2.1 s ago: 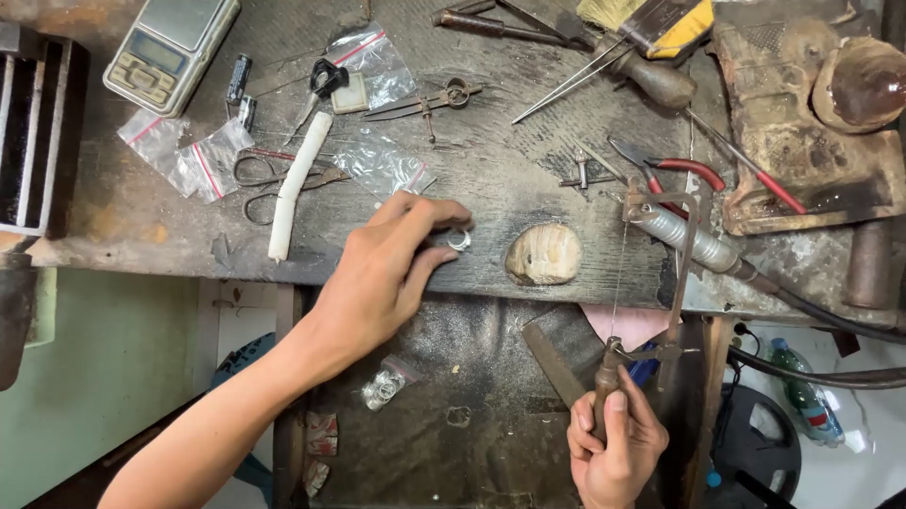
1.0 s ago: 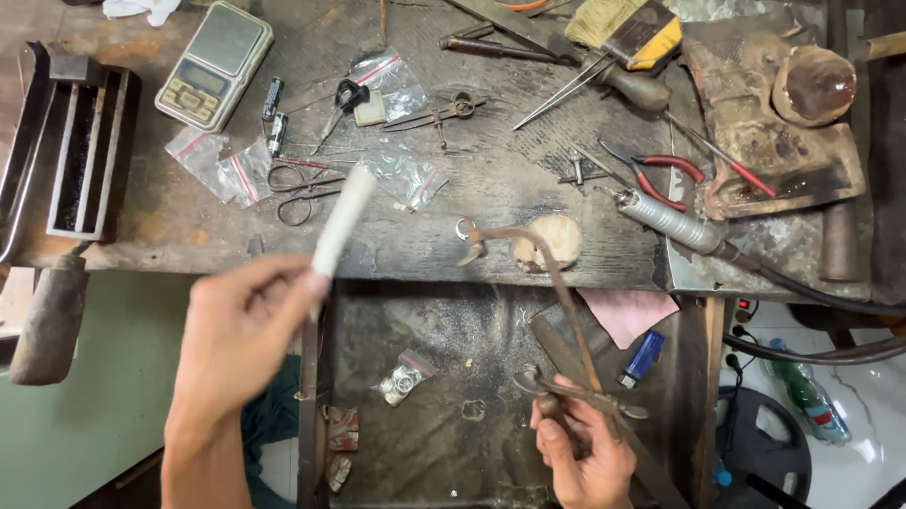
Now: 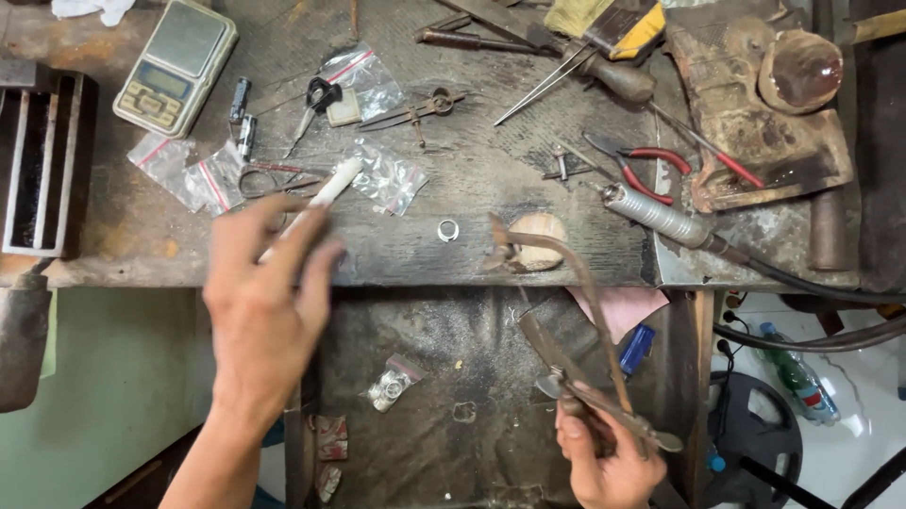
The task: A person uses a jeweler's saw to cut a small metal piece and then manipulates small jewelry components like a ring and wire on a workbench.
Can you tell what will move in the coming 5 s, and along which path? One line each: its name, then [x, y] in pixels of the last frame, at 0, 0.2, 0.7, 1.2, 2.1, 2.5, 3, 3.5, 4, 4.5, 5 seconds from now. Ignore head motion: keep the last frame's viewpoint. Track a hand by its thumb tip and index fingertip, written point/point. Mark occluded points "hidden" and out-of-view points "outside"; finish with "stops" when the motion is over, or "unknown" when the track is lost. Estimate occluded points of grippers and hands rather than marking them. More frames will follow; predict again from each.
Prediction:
jeweler's saw with wooden handle: [603, 332] [642, 312] [694, 300] [601, 293] [558, 292] [538, 290] [527, 290] [526, 309] [585, 280] [590, 269] [597, 261]
small silver ring: [447, 229] [452, 231] [527, 233] [532, 243] [536, 252] [534, 253] [531, 256] stops
left hand: [331, 235]/[322, 206] [462, 247]/[472, 211] [552, 238]/[552, 224] [552, 243]/[536, 242] [549, 245]/[542, 252] [547, 248]/[542, 253] [544, 250]/[539, 251] [546, 249]/[540, 249] [544, 249]/[539, 250] [538, 248]/[537, 251] [539, 249]/[545, 243]
right hand: [571, 416]/[581, 391] [594, 408]/[604, 383] [605, 410]/[652, 353] [573, 383]/[574, 367] [556, 364]/[546, 352] [543, 367]/[538, 356] [533, 367]/[542, 353] [530, 385]/[534, 369] [546, 371]/[536, 356] [545, 361]/[543, 340] [547, 357]/[546, 333]

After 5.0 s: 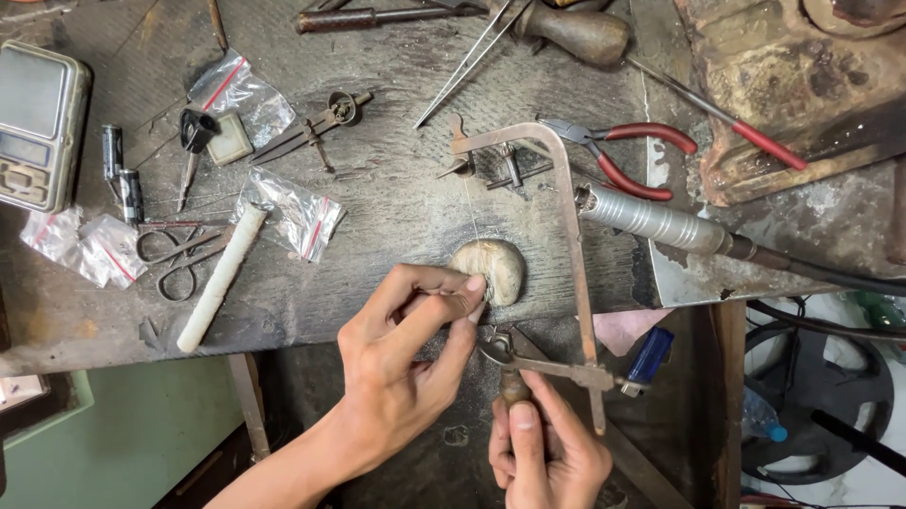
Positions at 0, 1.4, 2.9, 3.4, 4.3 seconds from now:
jeweler's saw with wooden handle: [580, 276] [567, 308] [507, 307] [528, 373] [541, 358]
left hand: [473, 302]/[479, 297] [478, 297]/[474, 305] [481, 298]/[473, 304] [479, 299]/[470, 307] [476, 303]/[466, 311]
right hand: [519, 407]/[521, 371] [529, 424]/[530, 404] [503, 425]/[509, 405] [516, 455]/[520, 440] [517, 457]/[512, 435]

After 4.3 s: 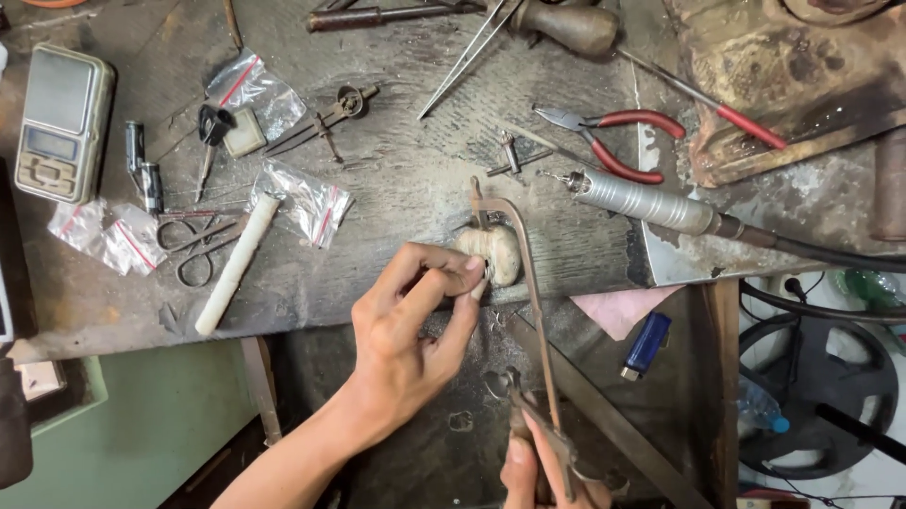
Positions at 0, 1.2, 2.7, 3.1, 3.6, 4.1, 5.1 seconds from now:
jeweler's saw with wooden handle: [542, 339] [529, 335] [548, 310] [536, 294] [538, 299] [542, 335] [566, 322]

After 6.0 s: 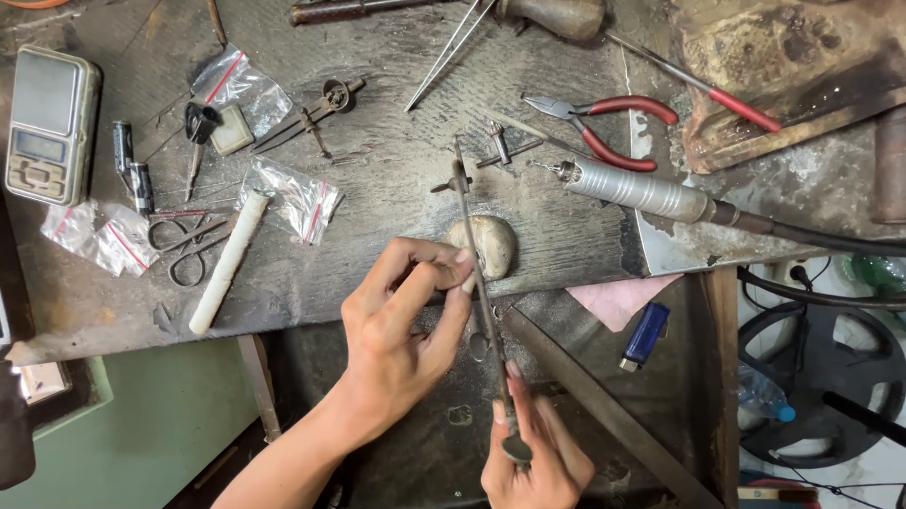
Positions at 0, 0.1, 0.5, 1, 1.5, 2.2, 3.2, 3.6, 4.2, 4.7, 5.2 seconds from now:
jeweler's saw with wooden handle: [484, 300] [480, 300] [505, 319] [529, 322] [529, 272] [511, 315] [555, 329] [420, 302] [418, 289] [433, 327] [463, 290]
right hand: [499, 402]/[509, 378] [501, 403]/[506, 377] [502, 418]/[507, 399] [511, 421]/[509, 397] [507, 406]/[509, 377] [501, 412]/[507, 385] [520, 422]/[520, 397] [527, 401]/[533, 370] [511, 392]/[509, 355] [516, 420]/[513, 380] [524, 407]/[516, 374]

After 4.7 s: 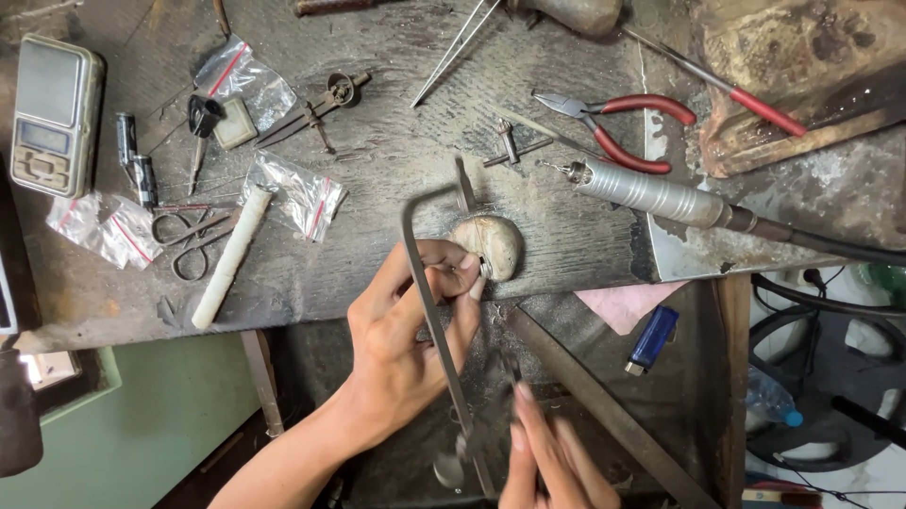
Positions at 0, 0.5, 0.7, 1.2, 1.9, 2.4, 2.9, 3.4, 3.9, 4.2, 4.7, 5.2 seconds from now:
jeweler's saw with wooden handle: [436, 328] [468, 291] [510, 332] [530, 297] [551, 325] [533, 306] [525, 289] [571, 331] [535, 283] [527, 279] stops
right hand: [517, 424]/[516, 384] [526, 412]/[518, 378] [530, 429]/[535, 404] [537, 424]/[529, 384] [560, 446]/[536, 405] [541, 418]/[526, 389] [536, 421]/[525, 383] [526, 451]/[543, 440] [538, 409]/[528, 377] stops

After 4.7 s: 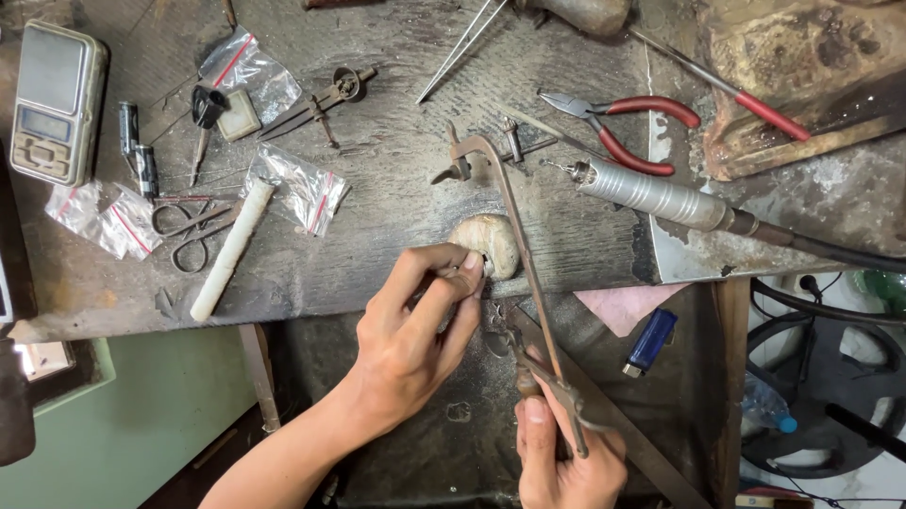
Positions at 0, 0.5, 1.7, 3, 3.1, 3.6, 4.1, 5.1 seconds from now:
jeweler's saw with wooden handle: [531, 276] [529, 277] [529, 293] [491, 322] [463, 337] [526, 321] [606, 288] [530, 261]
small silver ring: [483, 266] [483, 267] [482, 267] [392, 257] [392, 257] [392, 257] [484, 263] [478, 262]
white wax candle stick: [232, 252] [232, 252] [232, 252] [364, 360] [393, 399] [228, 245] [174, 229] [174, 229]
left hand: [476, 283]/[470, 276] [475, 279]/[465, 279] [475, 282]/[463, 278] [359, 371]/[361, 344] [393, 407]/[408, 378] [246, 278]/[232, 246] [482, 283]/[476, 265] [468, 263]/[459, 277]
right hand: [540, 400]/[530, 367] [542, 405]/[532, 371] [521, 404]/[521, 370] [497, 451]/[504, 411] [488, 446]/[492, 412] [516, 450]/[524, 415] [561, 428]/[578, 383] [521, 388]/[521, 365]

